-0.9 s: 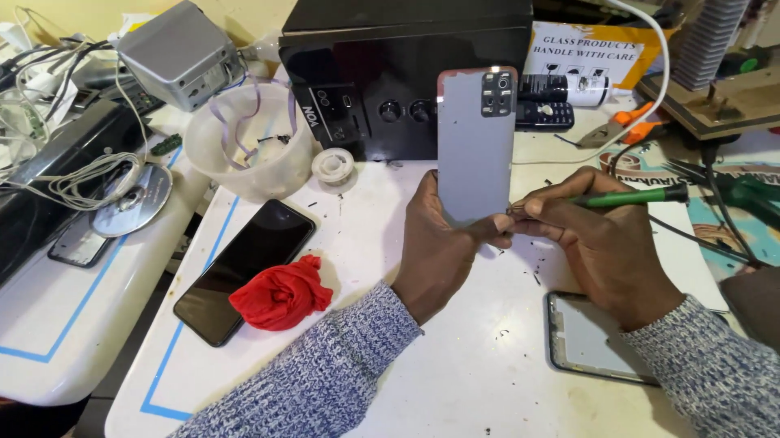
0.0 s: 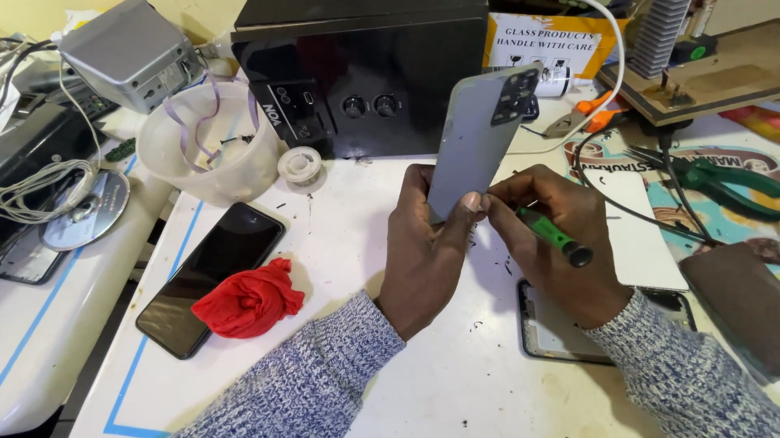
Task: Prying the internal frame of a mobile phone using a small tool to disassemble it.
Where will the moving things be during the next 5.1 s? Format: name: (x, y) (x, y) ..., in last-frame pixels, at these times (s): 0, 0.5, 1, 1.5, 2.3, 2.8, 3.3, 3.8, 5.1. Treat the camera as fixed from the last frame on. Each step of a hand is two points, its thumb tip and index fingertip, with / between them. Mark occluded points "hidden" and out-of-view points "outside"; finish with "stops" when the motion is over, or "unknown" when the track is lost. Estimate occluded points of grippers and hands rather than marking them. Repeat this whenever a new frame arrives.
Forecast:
gray phone back panel: (478, 144) (444, 136) (423, 129) (433, 128) (437, 131) (438, 134) (441, 137) (436, 134) (466, 135)
green-handled screwdriver: (542, 227) (532, 225) (627, 190) (571, 183) (568, 186) (569, 183) (569, 188) (569, 184) (537, 219)
left hand: (477, 192)/(460, 187) (466, 185)/(447, 165) (473, 196)/(433, 152) (481, 200)/(448, 159) (484, 204)/(454, 161) (487, 208)/(459, 166) (489, 209)/(461, 174) (488, 208)/(457, 169) (477, 193)/(480, 184)
right hand: (486, 201)/(491, 199) (487, 222)/(499, 232) (555, 165)/(528, 168) (502, 197)/(500, 177) (490, 203)/(505, 200) (493, 197)/(506, 197) (492, 208)/(505, 205) (493, 197)/(506, 196) (491, 196)/(500, 195)

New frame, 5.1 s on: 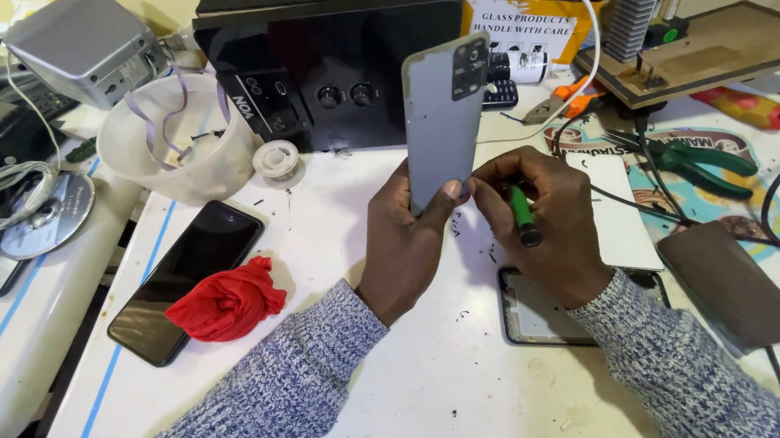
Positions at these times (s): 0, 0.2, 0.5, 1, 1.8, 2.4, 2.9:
gray phone back panel: (444, 122) (465, 140) (437, 125) (391, 122) (392, 115) (402, 119) (403, 123)
green-handled screwdriver: (518, 204) (515, 207) (515, 211) (547, 217) (551, 176) (541, 167) (537, 162)
left hand: (457, 181)/(459, 172) (468, 182)/(460, 191) (458, 177)/(456, 158) (429, 162)/(427, 141) (455, 194)/(427, 160) (456, 200)/(435, 172) (462, 201)/(440, 171)
right hand: (471, 184)/(480, 182) (473, 184)/(490, 193) (478, 198)/(491, 198) (504, 191)/(501, 208) (553, 120)/(513, 169) (479, 185)/(483, 177) (476, 182)/(486, 181)

